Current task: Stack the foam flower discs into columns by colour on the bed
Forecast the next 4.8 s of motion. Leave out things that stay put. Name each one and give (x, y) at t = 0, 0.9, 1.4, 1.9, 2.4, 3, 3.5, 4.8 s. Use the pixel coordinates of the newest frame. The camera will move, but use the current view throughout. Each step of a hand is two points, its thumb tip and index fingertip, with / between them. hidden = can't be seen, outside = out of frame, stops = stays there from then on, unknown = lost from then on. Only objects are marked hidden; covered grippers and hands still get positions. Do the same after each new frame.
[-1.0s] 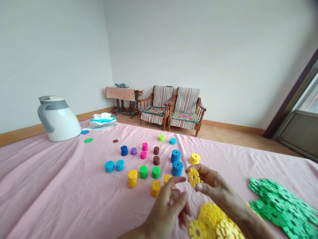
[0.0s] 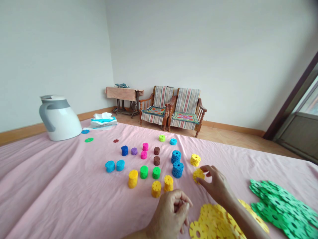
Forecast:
yellow flower disc: hidden hidden hidden hidden hidden (208, 197) (202, 171) (198, 174)
yellow flower disc: (197, 232) (197, 232) (197, 232) (197, 232) (197, 231) (187, 225) (185, 223) (184, 223)
right hand: (198, 178)/(200, 172) (199, 179)/(198, 168) (208, 182)/(207, 182) (213, 215)/(206, 207) (223, 229)/(208, 209) (210, 195)/(209, 199) (205, 171)/(206, 173) (207, 170)/(207, 176)

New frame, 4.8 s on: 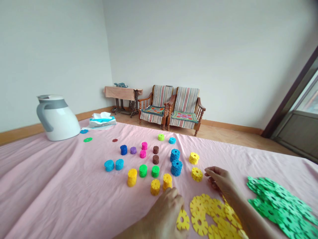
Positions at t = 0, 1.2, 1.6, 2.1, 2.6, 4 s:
yellow flower disc: (182, 220) (199, 170) (198, 170) stops
left hand: (184, 234)/(183, 218) (201, 176)/(199, 167) (199, 177)/(202, 167) (195, 180)/(205, 178) (197, 165)/(203, 159) (201, 160)/(200, 154)
right hand: (205, 168)/(206, 173) (219, 174)/(216, 176) (219, 175)/(216, 176) (218, 176)/(215, 178) stops

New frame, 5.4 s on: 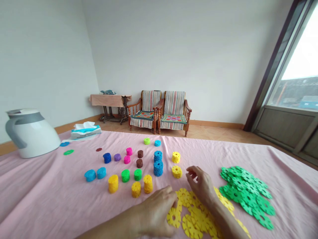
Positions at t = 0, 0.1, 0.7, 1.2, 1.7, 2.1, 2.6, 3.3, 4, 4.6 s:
yellow flower disc: (174, 218) (174, 219) (176, 167) (178, 169) (178, 170) (178, 170) (178, 170) (178, 170) (178, 170) hidden
yellow flower disc: hidden hidden hidden hidden hidden hidden hidden (189, 191) (189, 190) (180, 169)
left hand: (174, 235)/(175, 214) (173, 235)/(174, 215) (175, 173)/(176, 164) (176, 170)/(181, 162) (175, 192)/(170, 166) (174, 190)/(172, 165) (169, 179)/(170, 159) (178, 176)/(176, 159) (180, 176)/(178, 165) (180, 174)/(179, 167)
right hand: (189, 175)/(187, 173) (186, 177)/(185, 169) (178, 175)/(180, 161) (181, 176)/(182, 162) (190, 183)/(184, 169) (191, 182)/(185, 170) (178, 218)/(168, 205) (191, 177)/(183, 169) (187, 194)/(186, 189) (181, 170)/(183, 166)

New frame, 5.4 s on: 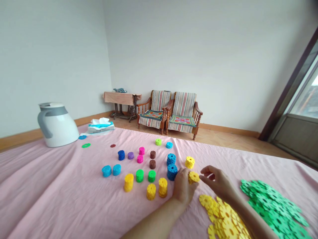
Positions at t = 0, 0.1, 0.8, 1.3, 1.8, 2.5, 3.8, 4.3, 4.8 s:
yellow flower disc: (206, 200) (206, 200) (205, 201) (194, 174) (195, 175) (195, 175) hidden hidden hidden
yellow flower disc: hidden hidden hidden (206, 202) (206, 202) (206, 202) (197, 174) (194, 174) (194, 174)
left hand: (196, 183)/(194, 176) (195, 183)/(194, 175) (196, 184)/(194, 174) (195, 182)/(193, 170) (196, 185)/(194, 171) (199, 186)/(197, 167) (197, 181)/(195, 174) (198, 182)/(195, 173) (198, 182)/(194, 170)
right hand: (201, 176)/(201, 176) (206, 192)/(204, 187) (208, 208)/(204, 199) (194, 177)/(195, 172) (203, 185)/(199, 174) (218, 185)/(214, 179) (199, 178)/(199, 172) (202, 174)/(201, 170) (214, 214)/(209, 204)

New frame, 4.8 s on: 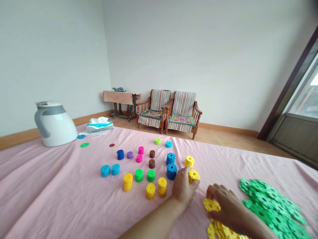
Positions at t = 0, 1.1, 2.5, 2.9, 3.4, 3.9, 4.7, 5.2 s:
yellow flower disc: (211, 205) (194, 174) hidden hidden hidden hidden hidden hidden
yellow flower disc: hidden hidden hidden hidden (226, 201) (207, 175) (195, 173) (195, 173)
right hand: (214, 213)/(209, 204) (214, 183)/(214, 182) (200, 171)/(202, 173) (207, 173)/(208, 174) (228, 203)/(227, 199) (207, 171)/(210, 176) (213, 179)/(215, 182) (237, 209)/(234, 202)

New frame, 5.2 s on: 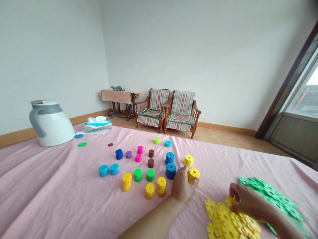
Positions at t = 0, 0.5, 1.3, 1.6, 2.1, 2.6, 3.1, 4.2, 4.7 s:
yellow flower disc: (232, 201) (202, 170) (194, 171) stops
pile of loose yellow flower discs: (231, 222) (231, 222) (231, 222) (231, 222) (231, 222) (231, 222) (240, 232) (208, 217) (207, 217)
left hand: (197, 180)/(194, 170) (198, 180)/(194, 172) (200, 180)/(195, 173) (200, 177)/(194, 167) (201, 180)/(190, 162) (204, 188)/(203, 178) outside/(226, 221) (190, 174)/(183, 166) (192, 176)/(185, 166)
right hand: (236, 207)/(233, 201) (205, 169)/(206, 171) (204, 176)/(200, 172) (205, 182)/(197, 175) (208, 180)/(201, 174) (232, 218)/(224, 198) unknown

